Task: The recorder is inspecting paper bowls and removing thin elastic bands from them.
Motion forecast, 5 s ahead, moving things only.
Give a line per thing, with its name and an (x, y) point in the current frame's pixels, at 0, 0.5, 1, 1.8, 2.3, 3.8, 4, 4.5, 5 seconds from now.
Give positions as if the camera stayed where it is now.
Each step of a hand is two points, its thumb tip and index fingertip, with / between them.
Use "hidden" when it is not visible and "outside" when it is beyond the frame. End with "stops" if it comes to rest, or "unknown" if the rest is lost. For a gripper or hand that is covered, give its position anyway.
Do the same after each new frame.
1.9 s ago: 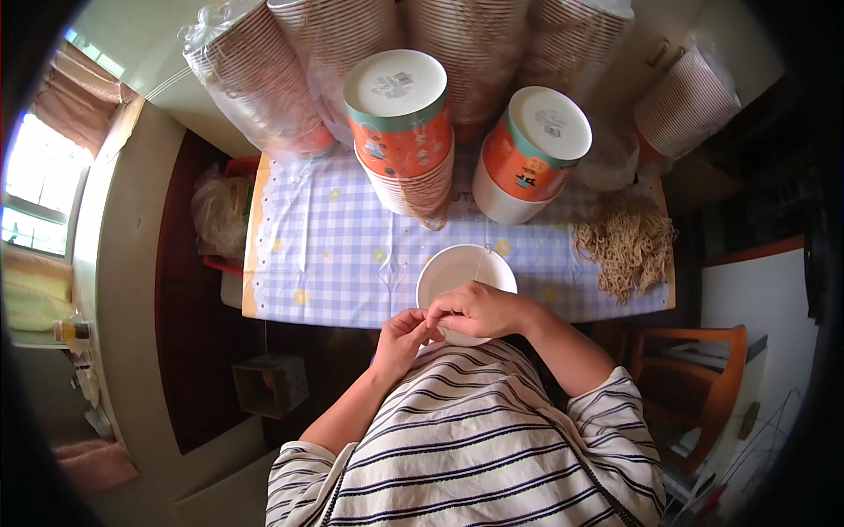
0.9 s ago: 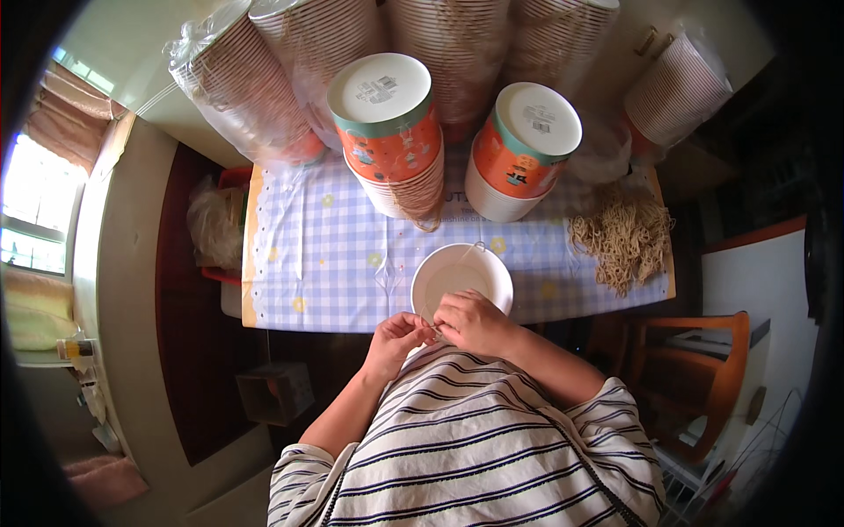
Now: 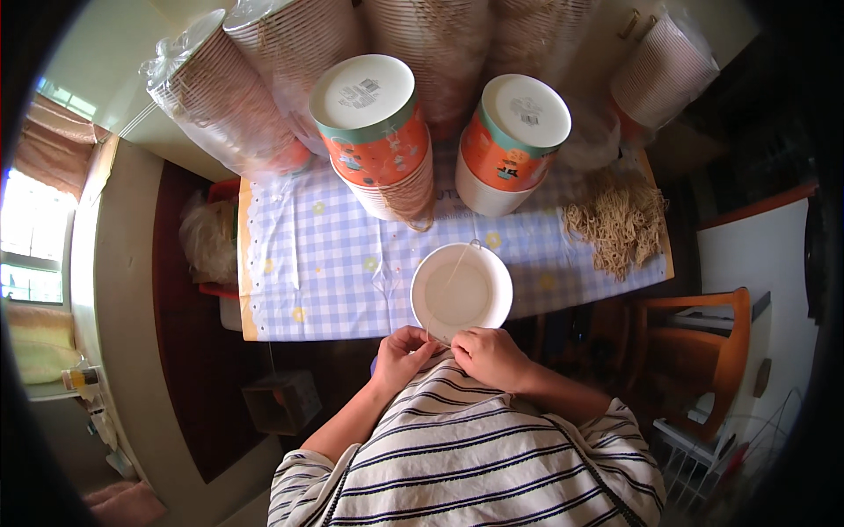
orange paper bucket with white inside: (462, 292) (459, 261) (456, 257) (455, 257) (454, 258) (454, 251) stops
thin tan string: (452, 275) (452, 264) (447, 260) (447, 260) (446, 259) (441, 251) stops
left hand: (433, 341)/(430, 340) (440, 323)/(438, 321) (439, 319)/(435, 317) (440, 321)/(434, 313) (433, 317)/(432, 312) (430, 311)/(429, 309) (430, 312)/(429, 309) (441, 313)/(441, 307) (428, 314)/(428, 309)
right hand: (456, 349)/(461, 350) (458, 323)/(459, 319) (449, 318)/(440, 315) (450, 308)/(439, 308) (446, 308)/(436, 307) (446, 307)/(437, 304) (444, 309)/(437, 309) (447, 307)/(438, 303) (445, 307)/(439, 302)

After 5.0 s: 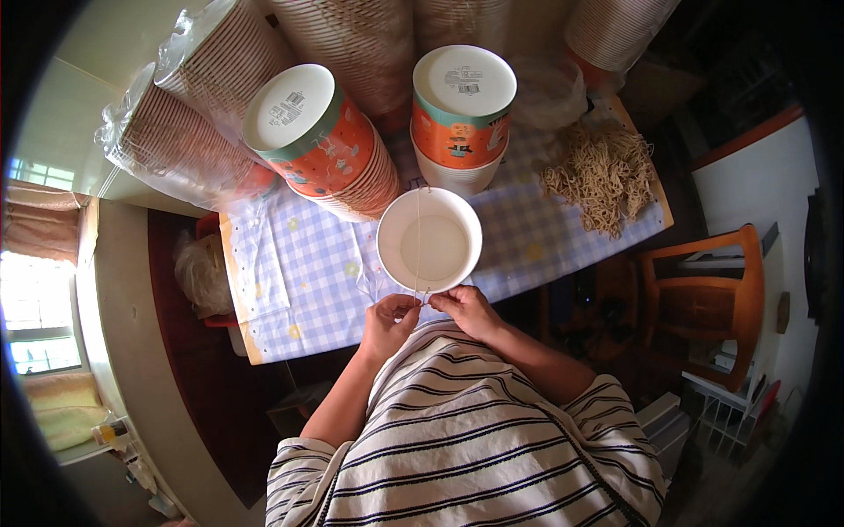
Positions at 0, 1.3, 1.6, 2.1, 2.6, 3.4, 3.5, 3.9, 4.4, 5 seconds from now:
orange paper bucket with white inside: (429, 240) (428, 240) (427, 238) (427, 239) (429, 239) (425, 236) (426, 233) (433, 247) (419, 266) (425, 268)
thin tan string: (418, 244) (418, 244) (416, 242) (412, 244) (425, 245) (442, 249) (460, 235) (492, 241) (428, 289) (430, 299)
left hand: (416, 310)/(416, 304) (416, 304)/(414, 303) (416, 305)/(415, 306) (412, 309)/(412, 308) (420, 316)/(415, 315) (434, 320)/(437, 310) (423, 309)/(433, 288) (428, 304)/(437, 294) (422, 303)/(420, 292) (422, 310)/(417, 284)
right hand: (432, 299)/(426, 295) (431, 299)/(429, 295) (432, 299)/(435, 294) (436, 313)/(439, 300) (437, 304)/(435, 301) (457, 291)/(425, 262) (462, 254)/(444, 245) (505, 221)/(500, 221) (451, 296)/(450, 277) (443, 308)/(446, 300)

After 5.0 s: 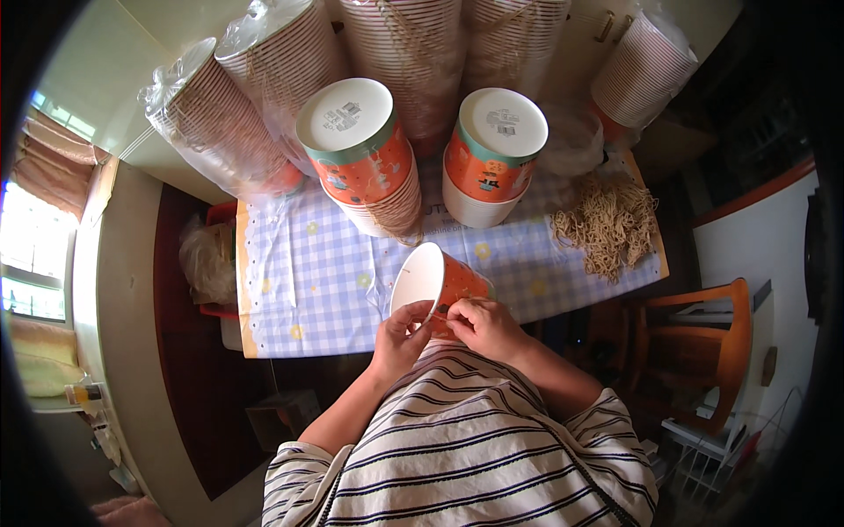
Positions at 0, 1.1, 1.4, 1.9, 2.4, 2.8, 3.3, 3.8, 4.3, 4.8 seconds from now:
thin tan string: (439, 316) (437, 322) (434, 322) hidden hidden hidden hidden (448, 320) (453, 301) (459, 279)
left hand: (430, 326)/(429, 301) (426, 326)/(416, 299) (422, 326)/(415, 300) (431, 327)/(424, 301) (436, 331)/(428, 303) (434, 331)/(429, 304) (433, 333)/(426, 303) (429, 337)/(428, 318) (422, 354)/(432, 341) (407, 341)/(416, 325)
right hand: (451, 326)/(455, 318) (453, 325)/(456, 323) (449, 326)/(455, 325) (444, 329)/(448, 325) (450, 331)/(451, 327) (449, 331)/(449, 328) (448, 328)/(451, 327) (464, 317)/(465, 308) (514, 276)/(493, 247) (474, 308)/(463, 285)

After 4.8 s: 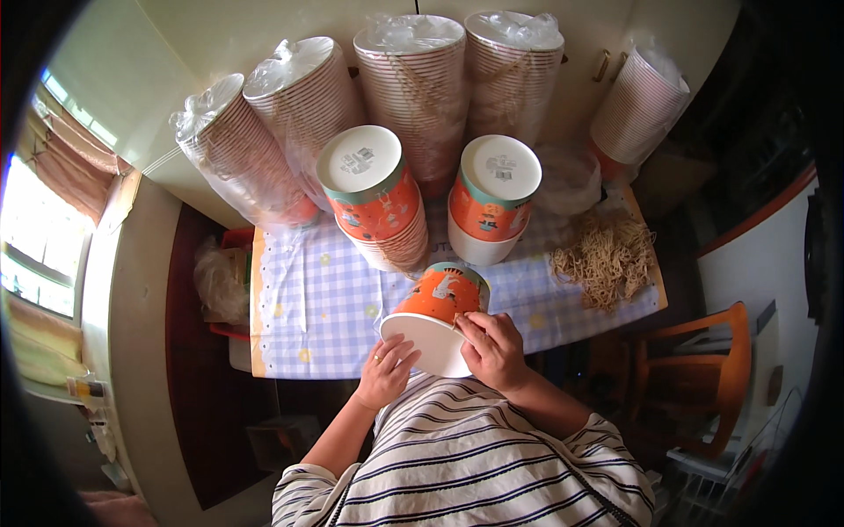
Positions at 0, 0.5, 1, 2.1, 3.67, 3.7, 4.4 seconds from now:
orange paper bucket with white inside: (435, 318) (418, 327) (392, 327) (394, 330) (393, 324) (395, 324) (412, 309)
left hand: (409, 368)/(419, 353) (438, 350)/(421, 325) (432, 344)/(424, 325) (416, 347)/(411, 344) (414, 345)/(406, 333) (415, 349)/(406, 331) (412, 358)/(409, 350)
right hand: (471, 338)/(461, 316) (447, 345)/(445, 323) (435, 348)/(437, 328) (423, 349)/(430, 342) (426, 334)/(434, 316) (429, 334)/(438, 314) (452, 343)/(461, 321)

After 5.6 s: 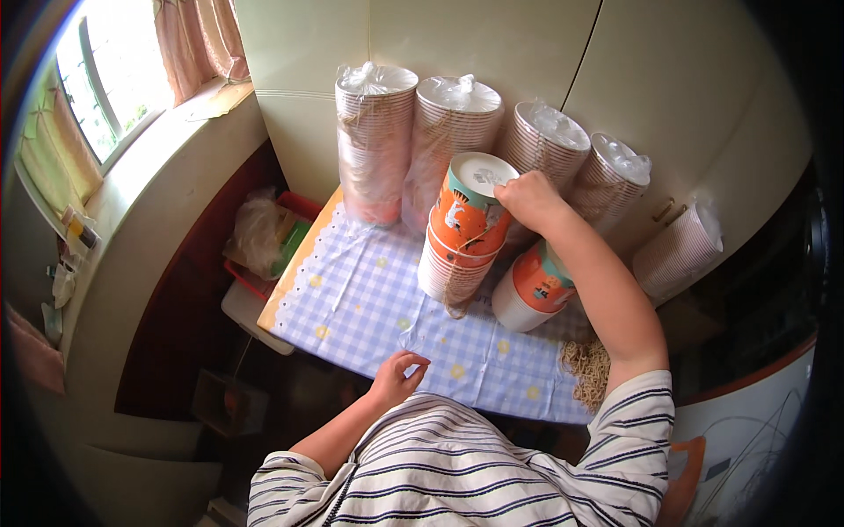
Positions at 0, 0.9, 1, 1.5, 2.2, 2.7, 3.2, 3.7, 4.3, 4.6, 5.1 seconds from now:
left hand: (424, 369)/(427, 364) (427, 368)/(430, 364) (427, 369)/(430, 365) (428, 374)/(431, 370) (437, 395)/(438, 389) (442, 394)/(443, 388) (454, 401)/(453, 397) (439, 345)/(430, 314) (378, 434)/(389, 426) (393, 380)/(399, 373) (372, 435)/(380, 425)
right hand: (508, 195)/(508, 195) (498, 207)/(501, 210) (498, 209)/(501, 210) (500, 212)/(501, 210) (564, 346)/(573, 329) (576, 291)/(589, 273) (565, 286)/(572, 279) (572, 293)/(577, 283) (504, 394)/(517, 365) (413, 421)/(408, 393) (455, 403)/(449, 397)

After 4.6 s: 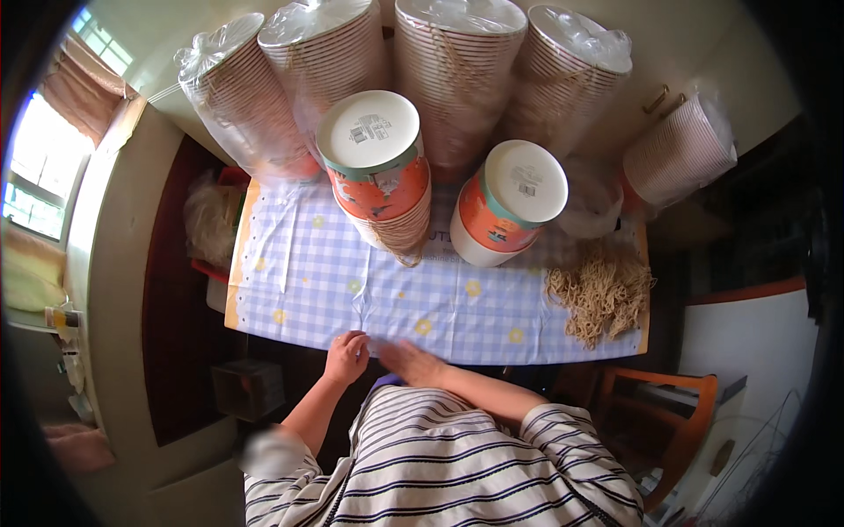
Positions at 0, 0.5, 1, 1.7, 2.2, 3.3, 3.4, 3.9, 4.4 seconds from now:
left hand: (363, 346)/(367, 338) (363, 401)/(369, 388) (393, 353)/(397, 349) (387, 348)/(390, 343) (382, 353)/(383, 345) (385, 351)/(383, 343) (389, 350)/(388, 342) (392, 348)/(391, 337) (406, 331)/(405, 321)
right hand: (398, 380)/(384, 354) (432, 360)/(425, 353) (483, 341)/(496, 343) (501, 391)/(514, 392) unknown

